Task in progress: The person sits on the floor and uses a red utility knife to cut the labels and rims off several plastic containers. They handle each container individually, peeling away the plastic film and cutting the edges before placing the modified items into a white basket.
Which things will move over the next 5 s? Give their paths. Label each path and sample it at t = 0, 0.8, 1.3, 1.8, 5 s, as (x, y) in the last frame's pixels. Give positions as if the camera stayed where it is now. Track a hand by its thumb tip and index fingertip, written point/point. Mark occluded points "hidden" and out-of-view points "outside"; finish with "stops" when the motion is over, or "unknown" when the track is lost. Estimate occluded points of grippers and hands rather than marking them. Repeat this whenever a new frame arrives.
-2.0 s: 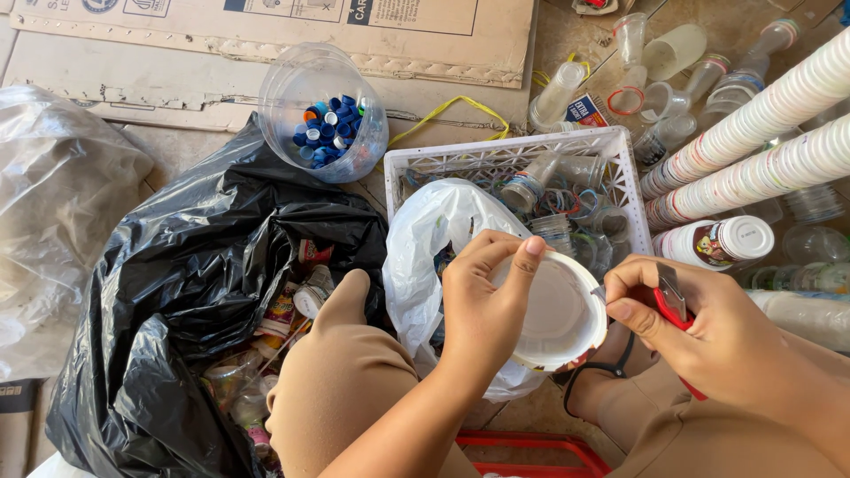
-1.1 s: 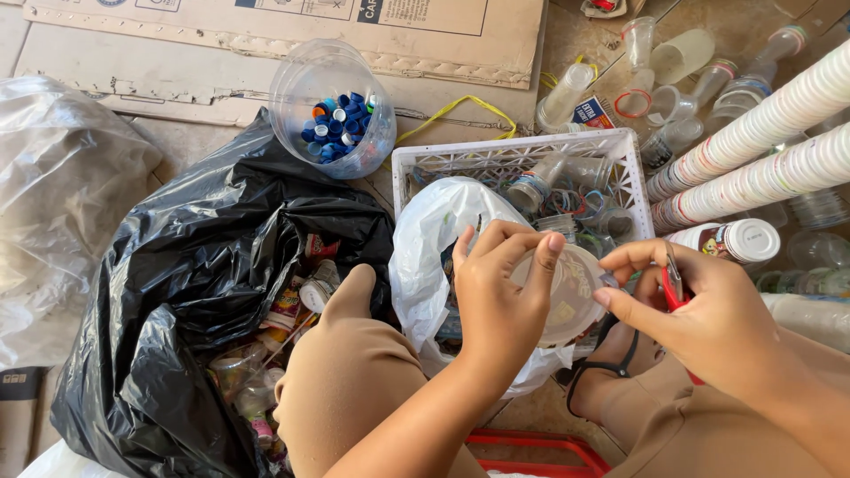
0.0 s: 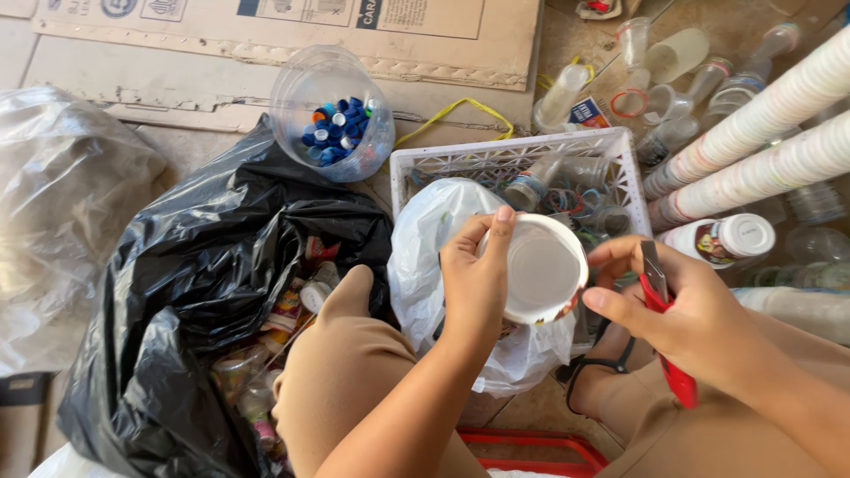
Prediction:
red utility knife: (660, 312) (731, 367) (793, 178) hidden hidden
white plastic cup with brown label: (541, 270) (634, 312) (754, 213) (739, 242) hidden
left hand: (505, 214)/(524, 226) (554, 260)/(587, 273) (472, 231)/(478, 216) (431, 219)/(436, 206) (436, 293)/(387, 275)
right hand: (600, 303)/(593, 267) (683, 340)/(634, 290) (757, 230)/(820, 201) (733, 261)/(777, 236) (752, 164)/(698, 109)

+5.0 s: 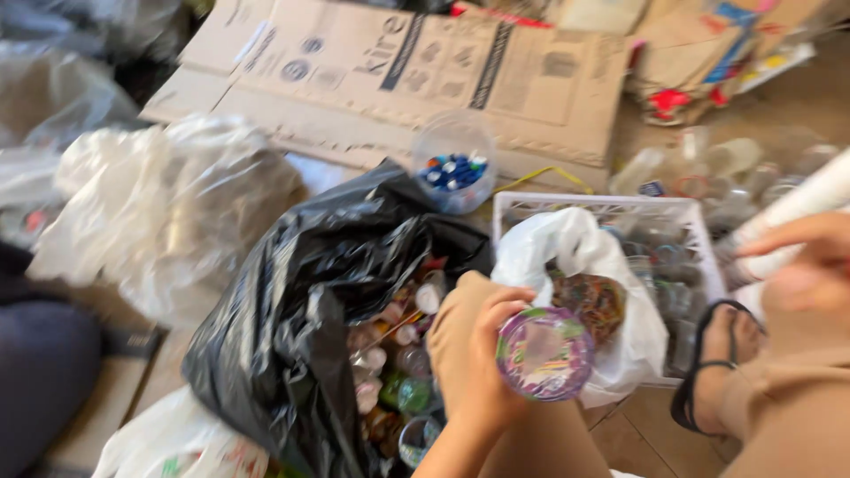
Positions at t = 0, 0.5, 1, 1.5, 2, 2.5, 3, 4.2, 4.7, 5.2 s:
red utility knife: hidden outside (783, 312) (749, 305) (758, 311) (729, 321) (719, 323) (718, 326) (732, 337) (736, 340)
purple Ale-ale plastic cup: (543, 352) (742, 388) (721, 332) (673, 313) (674, 307) (659, 312) (649, 307) (646, 303) (657, 305) (657, 297)
left hand: (540, 339)/(519, 306) (740, 379)/(741, 326) (669, 325)/(730, 351) (657, 294)/(694, 314) (653, 297)/(684, 299) (642, 298)/(666, 307) (652, 294)/(659, 303) (640, 286)/(655, 293) (651, 289)/(665, 293) (642, 278)/(668, 287)
right hand: (800, 309)/(748, 258) (823, 381)/(766, 347) (740, 328)/(745, 314) (756, 317)/(729, 308) (771, 324)/(751, 308) (760, 338)/(740, 313) (762, 344)/(733, 310) (736, 342)/(722, 321) (732, 349)/(716, 328) (731, 349)/(715, 331)

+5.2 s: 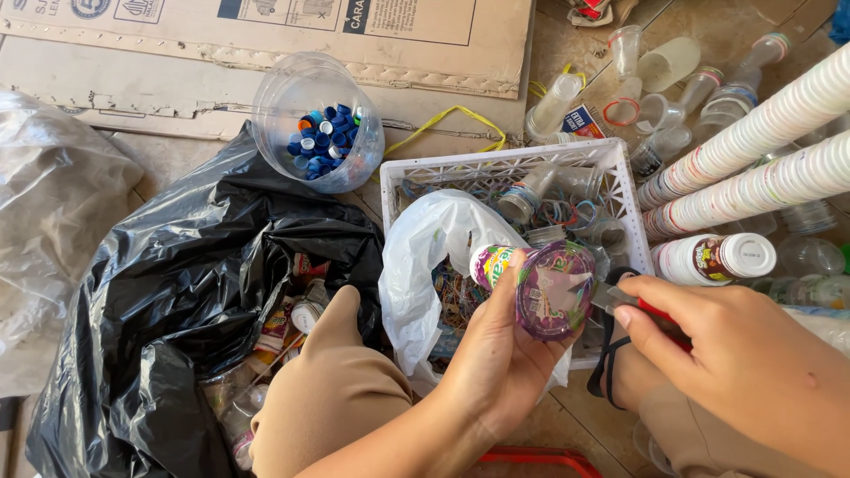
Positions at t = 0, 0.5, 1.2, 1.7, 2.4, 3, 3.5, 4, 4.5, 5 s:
red utility knife: (644, 312) (659, 303) (633, 312) (613, 313) (599, 308) (591, 293) (641, 277) (641, 277) (637, 294) (633, 302)
purple Ale-ale plastic cup: (537, 283) (545, 277) (546, 269) (532, 252) (490, 267) (510, 254) (528, 254) (537, 248) (529, 247) (543, 239)
left hand: (513, 260)/(554, 257) (522, 261)/(563, 254) (522, 260)/(561, 253) (502, 257)/(530, 240) (476, 242)/(514, 244) (457, 229)/(516, 224) (482, 231)/(527, 228) (494, 235)/(502, 222) (487, 236)/(498, 220) (510, 233)/(514, 215)
right hand: (636, 330)/(620, 298) (648, 320)/(638, 290) (623, 330)/(609, 308) (591, 329)/(580, 317) (593, 326)/(591, 328) (620, 316)/(588, 277) (634, 291)/(628, 270) (633, 290)/(626, 272) (622, 306)/(609, 299) (608, 307)/(600, 319)

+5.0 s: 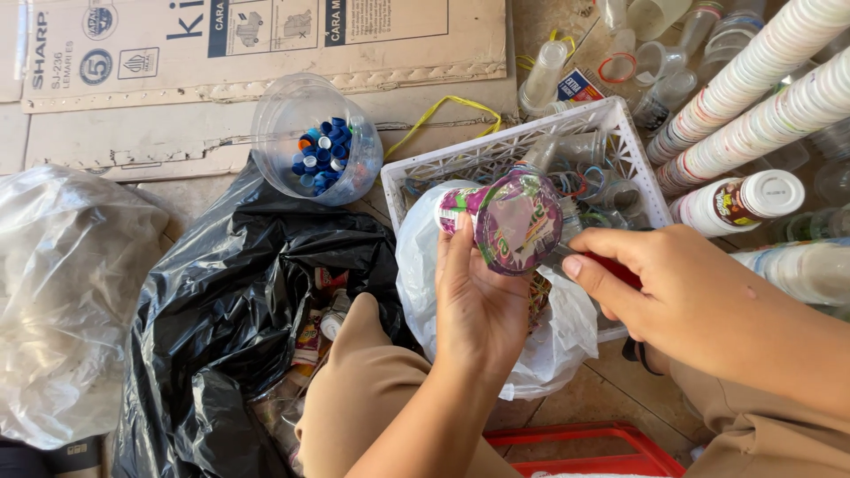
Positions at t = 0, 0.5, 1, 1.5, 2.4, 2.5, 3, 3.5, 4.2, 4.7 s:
red utility knife: (606, 267) (609, 268) (630, 249) (617, 261) (586, 272) (589, 271) (557, 273) (541, 289) (525, 286) (536, 283)
purple Ale-ale plastic cup: (502, 219) (502, 259) (510, 251) (490, 241) (497, 262) (494, 265) (475, 261) (452, 261) (447, 246) (445, 247)
left hand: (466, 220)/(472, 200) (462, 223)/(495, 224) (465, 232)/(457, 217) (450, 226)/(451, 220) (443, 220)/(468, 219) (448, 220)/(464, 219) (429, 226)/(440, 217) (404, 229)/(427, 217) (402, 226)/(422, 208) (396, 233)/(413, 208)
right hand: (581, 277)/(577, 289) (598, 284)/(588, 282) (609, 263)/(598, 255) (601, 276)/(589, 270) (573, 288)/(574, 284) (581, 287)/(589, 286) (562, 292)/(559, 284) (534, 303)/(534, 303) (510, 296)/(521, 323) (517, 300)/(521, 313)

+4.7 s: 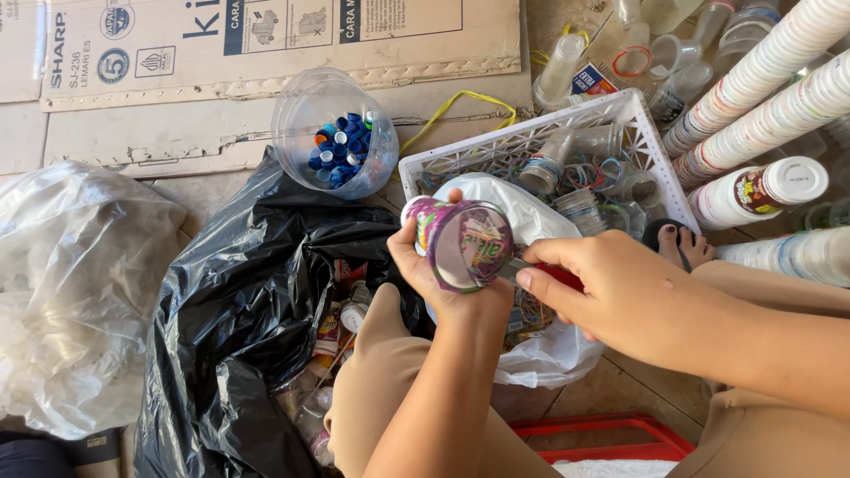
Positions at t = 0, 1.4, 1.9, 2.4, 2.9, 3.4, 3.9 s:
red utility knife: (551, 274) (596, 245) (679, 216) (668, 237) (641, 248) (651, 238) (646, 268)
purple Ale-ale plastic cup: (458, 240) (473, 226) (525, 229) (518, 255) (561, 276) (569, 264) (510, 227)
left hand: (410, 227)/(427, 202) (469, 202)/(481, 199) (555, 253)/(500, 190) (500, 222)/(517, 222) (528, 236)/(581, 248) (546, 250)/(605, 258) (505, 281)/(508, 193)
right hand: (533, 291)/(536, 303) (590, 259)/(608, 269) (662, 227)/(662, 229) (631, 287)/(631, 245) (620, 286)/(621, 269) (633, 277)/(623, 257) (632, 246)/(662, 290)

